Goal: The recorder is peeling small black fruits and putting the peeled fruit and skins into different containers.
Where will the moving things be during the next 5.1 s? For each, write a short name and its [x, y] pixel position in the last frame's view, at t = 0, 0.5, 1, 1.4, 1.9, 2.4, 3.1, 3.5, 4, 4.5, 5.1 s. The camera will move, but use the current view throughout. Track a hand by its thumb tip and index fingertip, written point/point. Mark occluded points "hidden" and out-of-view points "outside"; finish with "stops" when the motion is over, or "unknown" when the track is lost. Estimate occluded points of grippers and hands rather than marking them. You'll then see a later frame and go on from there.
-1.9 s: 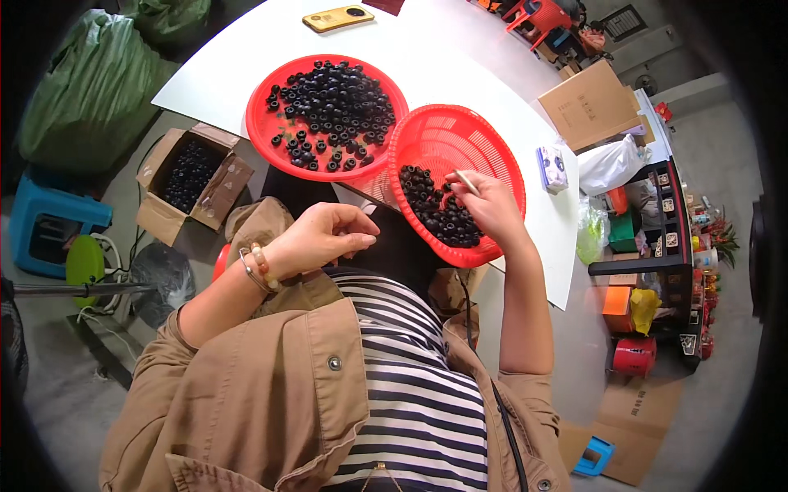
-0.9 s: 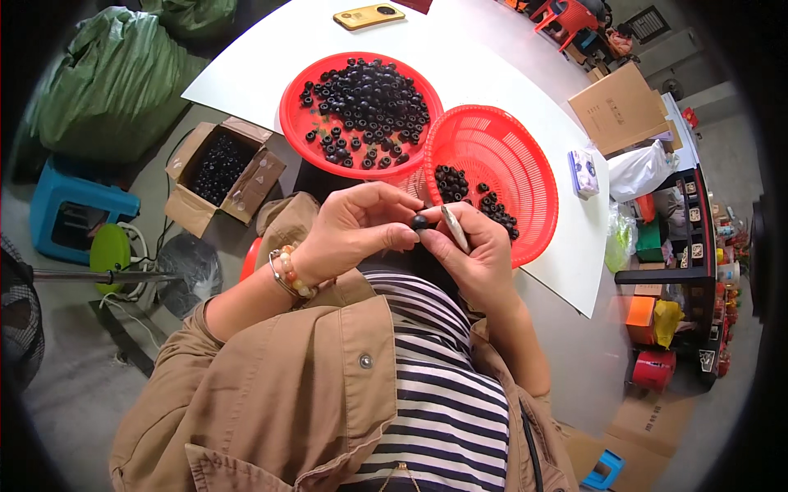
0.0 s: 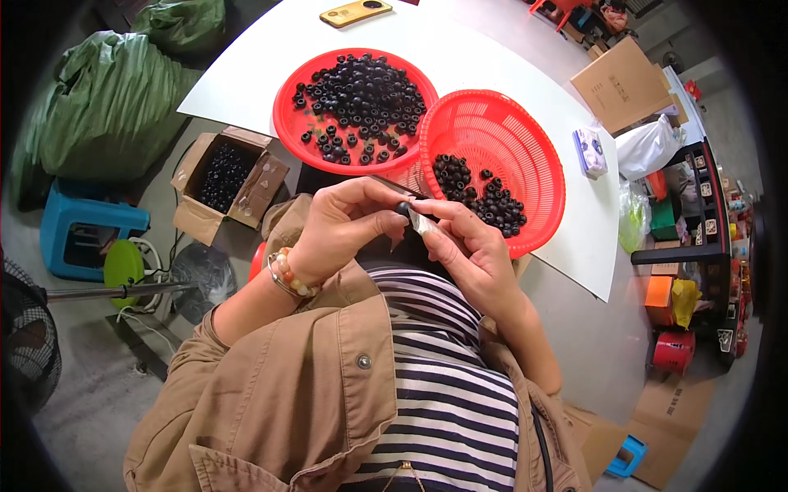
small knife with white wrapped handle: [421, 223] [423, 217] [421, 219] [419, 222] [422, 224] [421, 223] [417, 215] [432, 203] [438, 204] [447, 208] [521, 162]
right hand: [431, 237]/[420, 211] [434, 226]/[416, 208] [431, 229]/[417, 206] [429, 238]/[419, 209] [431, 242]/[420, 211] [431, 239]/[419, 211] [427, 227]/[415, 208] [445, 200]/[421, 196] [424, 215]/[415, 201] [434, 220]/[424, 206] [504, 169]/[510, 161]

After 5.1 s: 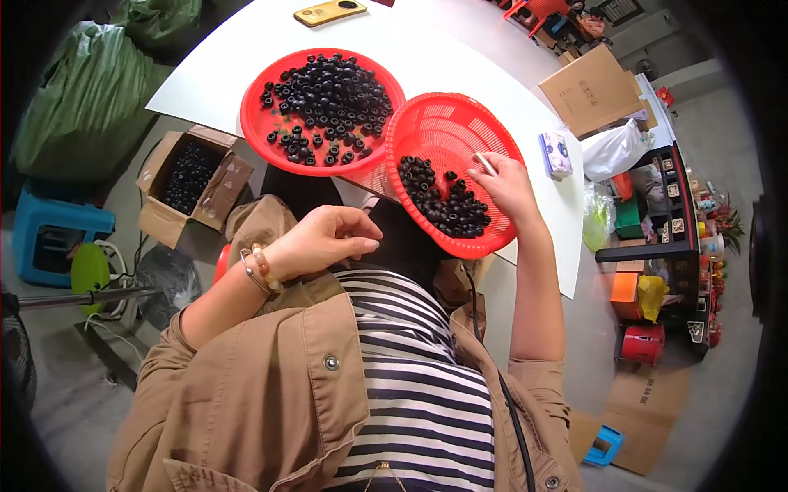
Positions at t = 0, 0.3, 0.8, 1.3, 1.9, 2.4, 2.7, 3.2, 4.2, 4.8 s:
small knife with white wrapped handle: [485, 164] [453, 168] [463, 162] [401, 216] [387, 229] [382, 230] [377, 225] [399, 209] [381, 227] [385, 204]
small black fruit: hidden hidden [443, 163] [374, 211] [370, 211] [366, 215] [363, 212] [369, 210] [368, 219] [370, 225]
left hand: [374, 245]/[377, 242] [374, 245]/[376, 243] [370, 223]/[375, 214] [368, 222]/[377, 205] [364, 220]/[372, 206] [363, 227]/[362, 211] [362, 228]/[361, 211] [365, 223]/[362, 209] [365, 228]/[364, 214] [366, 231]/[366, 219]
right hand: [469, 170]/[474, 163] [452, 181]/[452, 173] [446, 179]/[448, 175] [380, 230]/[379, 218] [399, 241]/[389, 210] [394, 242]/[380, 217] [392, 236]/[378, 213] [408, 216]/[391, 205] [393, 237]/[382, 213] [390, 211]/[374, 199]

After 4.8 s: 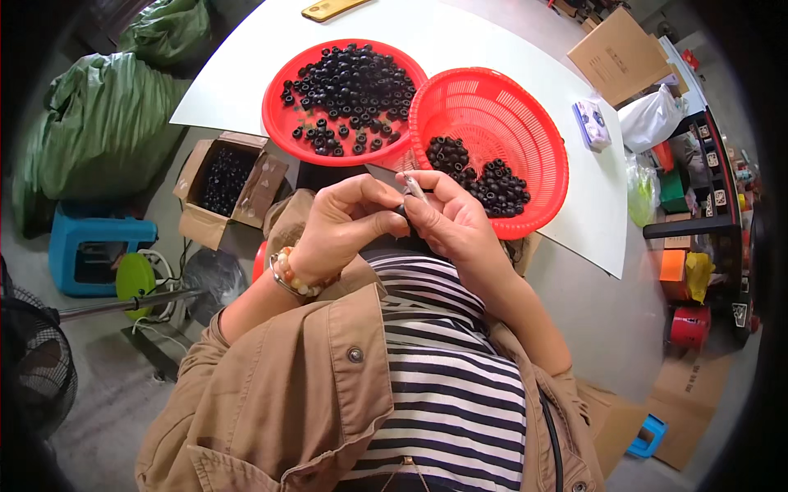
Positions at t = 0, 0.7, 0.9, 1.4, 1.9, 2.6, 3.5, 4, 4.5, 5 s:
small knife with white wrapped handle: [415, 188] [420, 201] [432, 204] [504, 136] [471, 143] [441, 204] [408, 215] stops
small black fruit: hidden hidden hidden hidden hidden [404, 208] [394, 194] stops
left hand: [398, 217]/[398, 205] [341, 155]/[348, 142] [360, 168]/[368, 155] [410, 224]/[414, 217] [410, 223]/[415, 217] [392, 202]/[416, 203] [383, 198]/[395, 188] stops
right hand: [418, 194]/[403, 184] [413, 211]/[402, 199] [419, 217]/[411, 202] [487, 139]/[486, 141] [473, 151]/[477, 149] [417, 212]/[400, 198] [419, 230]/[408, 200] [418, 230]/[410, 199] [418, 229]/[411, 201] [417, 220]/[405, 200]

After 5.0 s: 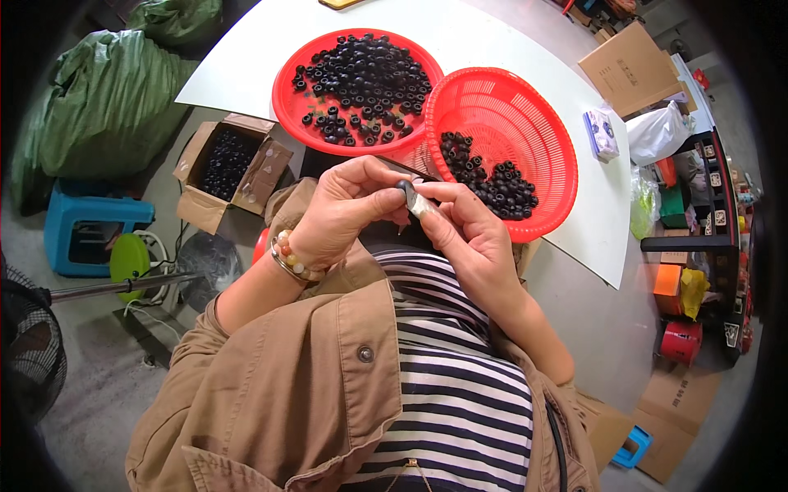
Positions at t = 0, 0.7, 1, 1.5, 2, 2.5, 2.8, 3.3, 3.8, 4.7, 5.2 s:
small knife with white wrapped handle: [419, 204] [419, 205] [419, 206] [420, 205] [419, 205] [419, 204] [419, 204] [422, 199] [420, 200] [435, 195] [436, 183]
small black fruit: [405, 187] [403, 184] [403, 185] [403, 185] [404, 184] [404, 183] [403, 184] [406, 189] [404, 184] [407, 188] [383, 156]
right hand: [429, 217]/[417, 195] [428, 219]/[415, 187] [429, 220]/[417, 187] [430, 222]/[418, 192] [429, 221]/[417, 192] [429, 221]/[417, 191] [429, 221]/[417, 192] [432, 211]/[416, 192] [430, 213]/[419, 194] [445, 192]/[425, 190] [436, 186]/[422, 176]

